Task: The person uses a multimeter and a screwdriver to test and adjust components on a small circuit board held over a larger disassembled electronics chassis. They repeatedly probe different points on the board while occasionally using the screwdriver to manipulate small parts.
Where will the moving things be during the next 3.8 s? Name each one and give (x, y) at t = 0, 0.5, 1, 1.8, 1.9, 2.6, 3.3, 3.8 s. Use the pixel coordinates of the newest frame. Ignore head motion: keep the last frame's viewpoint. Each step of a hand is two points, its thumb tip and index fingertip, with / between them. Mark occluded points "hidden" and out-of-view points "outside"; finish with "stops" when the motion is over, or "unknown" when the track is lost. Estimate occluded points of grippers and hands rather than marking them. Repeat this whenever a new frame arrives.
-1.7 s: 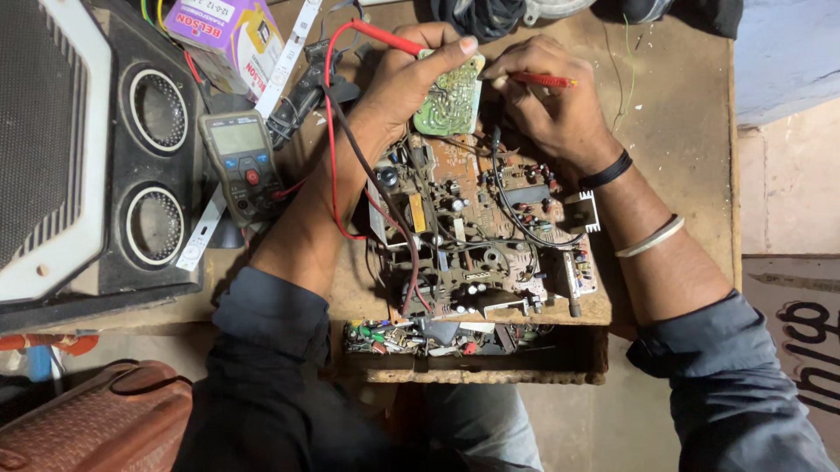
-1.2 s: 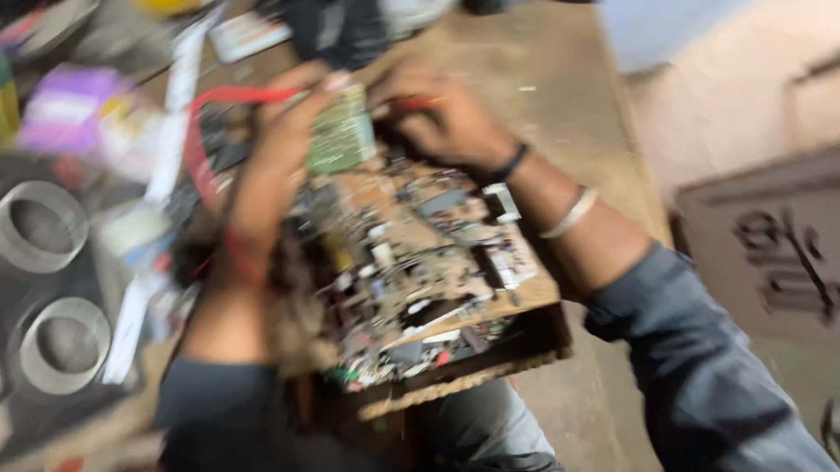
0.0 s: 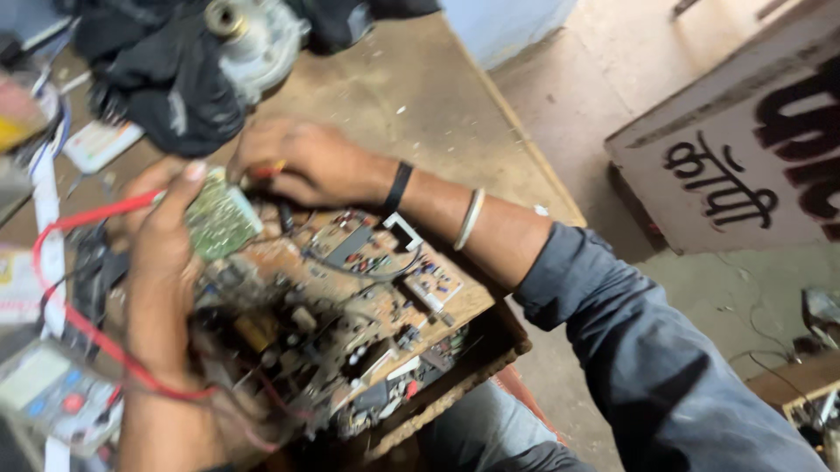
small green circuit board: (220, 218) (196, 245) (201, 230) (204, 236) (202, 233) (195, 231) (201, 227) (203, 235)
red multimeter probe: (121, 207) (93, 239) (117, 226) (117, 230) (112, 232) (100, 236) (108, 231) (110, 239)
wire cutter with red and yellow handles: (262, 170) (242, 179) (245, 183) (249, 188) (253, 196) (269, 134) (308, 164) (285, 117)
left hand: (198, 166)/(200, 177) (171, 193)/(179, 204) (179, 196)/(183, 196) (182, 192)/(192, 192) (177, 192)/(188, 194) (166, 188)/(182, 203) (173, 186)/(184, 200) (181, 192)/(194, 202)
right hand: (255, 179)/(237, 174) (226, 194)/(210, 196) unknown

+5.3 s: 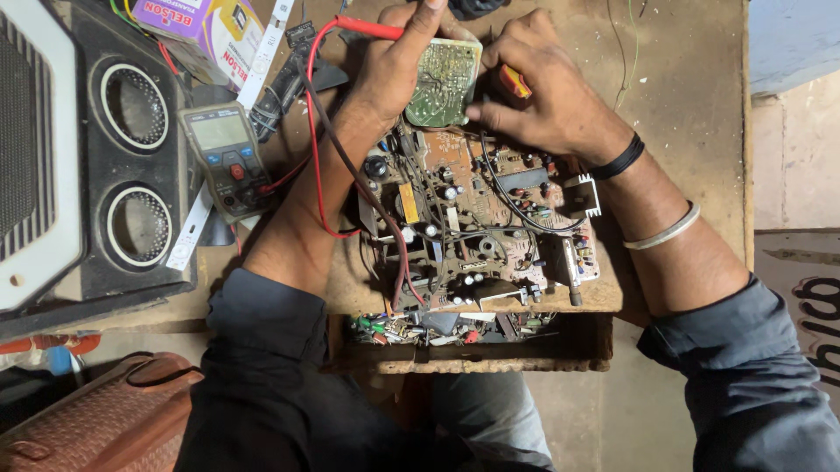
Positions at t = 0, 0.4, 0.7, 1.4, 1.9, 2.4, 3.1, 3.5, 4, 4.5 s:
small green circuit board: (444, 83) (441, 83) (441, 77) (445, 76) (443, 75) (439, 65) (437, 84) (430, 71) (430, 70) (436, 80)
red multimeter probe: (371, 28) (365, 28) (361, 21) (368, 21) (375, 34) (358, 26) (371, 34) (358, 23) (349, 28) (356, 34)
wire cutter with red and yellow handles: (513, 80) (511, 81) (509, 81) (547, 71) (547, 38) (532, 83) (527, 71) (524, 33) (550, 59) (565, 53)
left hand: (433, 2)/(463, 49) (423, 4)/(455, 37) outside/(448, 23) outside/(447, 29) (463, 33)/(456, 42) (445, 15)/(446, 27) (455, 33)/(448, 46) (420, 10)/(430, 31) (422, 10)/(435, 33) (431, 20)/(438, 43)
right hand: (473, 115)/(495, 76) (467, 116)/(485, 72) (468, 128)/(483, 62) (499, 67)/(514, 63) (531, 49)/(520, 42) (508, 77)/(493, 68) (497, 71)/(476, 23) (493, 81)/(445, 19) (524, 42)/(518, 34) (512, 34)/(542, 33)

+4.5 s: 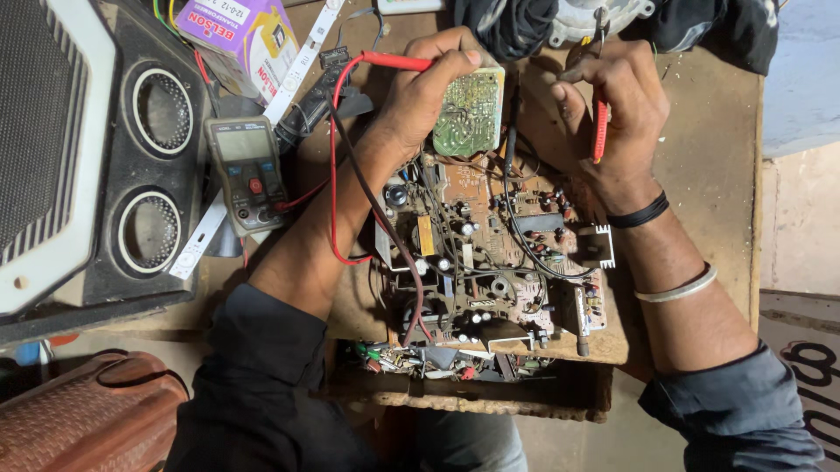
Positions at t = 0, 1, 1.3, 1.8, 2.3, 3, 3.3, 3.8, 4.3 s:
small green circuit board: (470, 113) (469, 115) (470, 119) (472, 126) (470, 127) (469, 120) (471, 125) (496, 136) (516, 134)
red multimeter probe: (399, 62) (404, 61) (407, 67) (427, 75) (426, 82) (422, 70) (427, 77) (453, 78) (482, 71)
wire cutter with red and yellow handles: (600, 102) (563, 118) (564, 119) (560, 106) (557, 122) (579, 89) (574, 109) (593, 114) (624, 99)
left hand: (473, 57)/(476, 79) (478, 63)/(480, 83) (482, 66)/(481, 83) (497, 85)/(500, 90) (502, 97)/(495, 94) (493, 71)/(492, 89) (496, 77)/(489, 96) (520, 104)/(516, 98) (539, 102)/(539, 91)
right hand: (550, 79)/(579, 82) (547, 106)/(530, 91) (545, 103)/(535, 94) (534, 109)/(528, 98) (523, 108)/(526, 89) (545, 87)/(540, 75) (553, 79)/(537, 68) (571, 94)/(558, 84) (603, 93)/(582, 77)

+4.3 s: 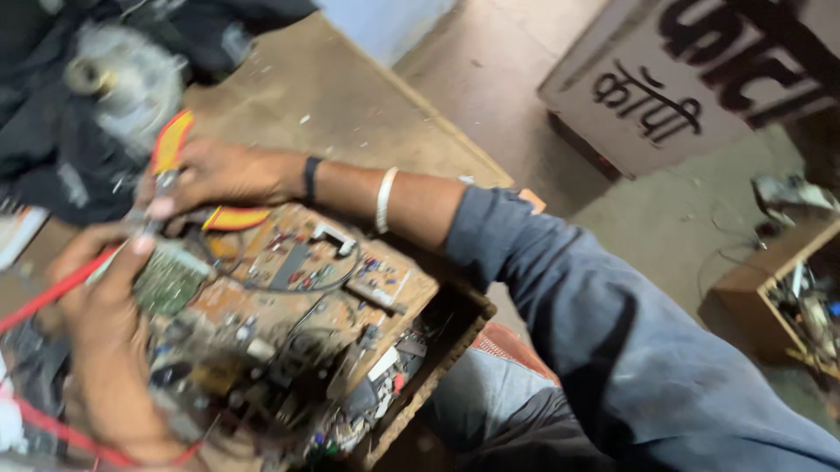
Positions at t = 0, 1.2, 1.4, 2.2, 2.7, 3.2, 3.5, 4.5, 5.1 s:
small green circuit board: (168, 277) (112, 312) (96, 323) (105, 321) (115, 316) (117, 321) (112, 319) (112, 318) (116, 305)
red multimeter probe: (66, 286) (7, 335) outside (19, 338) (35, 330) (44, 333) (30, 334) (13, 334) (19, 320)
wire cutter with red and yellow handles: (188, 187) (98, 218) (84, 227) (98, 210) (96, 212) (97, 217) (92, 218) (138, 256) (143, 253)
left hand: (148, 246)/(141, 239) (44, 278)/(102, 272) (30, 289)/(85, 283) (38, 290)/(90, 283) (53, 281)/(93, 282) (62, 283)/(92, 285) (51, 285)/(90, 287) (55, 282)/(95, 290) (50, 272)/(69, 292)
right hand: (159, 208)/(145, 206) (99, 272)/(77, 219) (91, 276)/(53, 225) (106, 262)/(68, 219) (111, 263)/(64, 217) (111, 264)/(72, 223) (112, 266)/(71, 227) (125, 260)/(98, 268) (115, 263)/(80, 266)

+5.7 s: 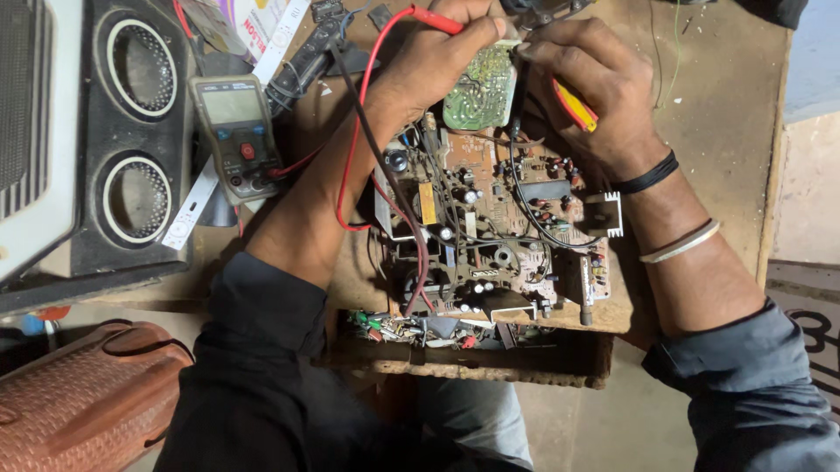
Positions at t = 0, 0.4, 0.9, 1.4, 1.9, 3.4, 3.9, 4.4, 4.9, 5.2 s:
red multimeter probe: (438, 20) (431, 24) (449, 23) (456, 22) (456, 32) (446, 31) (447, 33) (446, 25) (449, 32) (446, 24)
wire cutter with red and yellow handles: (570, 94) (582, 77) (588, 74) (596, 65) (594, 71) (579, 67) (576, 67) (589, 69) (586, 76) (581, 69)
left hand: (499, 26)/(499, 38) (490, 8)/(497, 58) (511, 11)/(512, 46) (513, 11)/(510, 44) (511, 12)/(509, 41) (511, 19)/(506, 45) (508, 22)/(502, 49) (506, 16)/(505, 47) stops
right hand: (539, 68)/(534, 57) (568, 65)/(551, 50) (572, 66)/(559, 55) (568, 61)/(561, 57) (565, 60)/(559, 52) (567, 76)/(558, 53) (572, 74)/(556, 55) stops

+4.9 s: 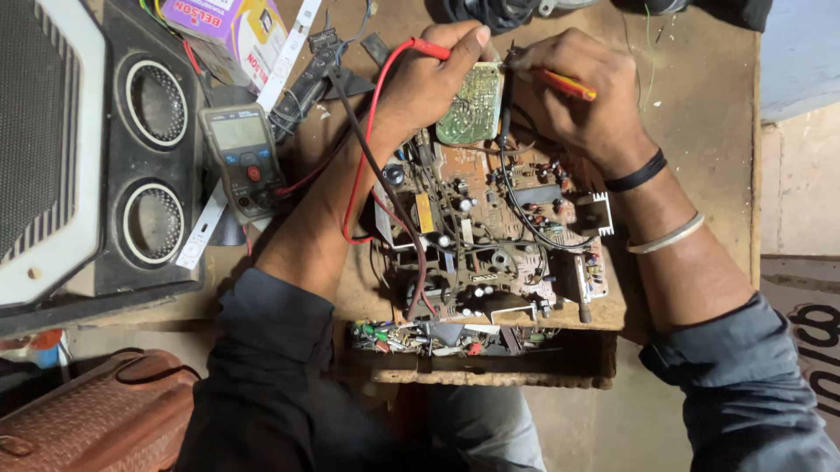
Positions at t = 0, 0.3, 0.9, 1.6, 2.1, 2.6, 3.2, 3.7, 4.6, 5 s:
small green circuit board: (470, 105) (468, 98) (470, 107) (472, 104) (473, 105) (473, 107) (476, 98) (476, 102) (487, 101) (482, 97)
red multimeter probe: (432, 49) (428, 41) (431, 51) (436, 48) (437, 50) (440, 51) (441, 41) (442, 45) (454, 36) (435, 34)
left hand: (482, 32)/(485, 58) (483, 30)/(484, 57) (479, 36)/(482, 61) (488, 30)/(487, 54) (486, 30)/(489, 58) (489, 30)/(490, 56) (500, 33)/(489, 61) (503, 41)/(481, 67) (516, 42)/(512, 58) (502, 22)/(503, 50)
right hand: (550, 79)/(535, 67) (550, 81)/(530, 68) (544, 82)/(530, 68) (542, 78)/(531, 66) (543, 80)/(530, 66) (547, 80)/(534, 64) (556, 80)/(537, 63) (546, 83)/(532, 64) (568, 99)/(570, 63) (555, 99)/(553, 66)

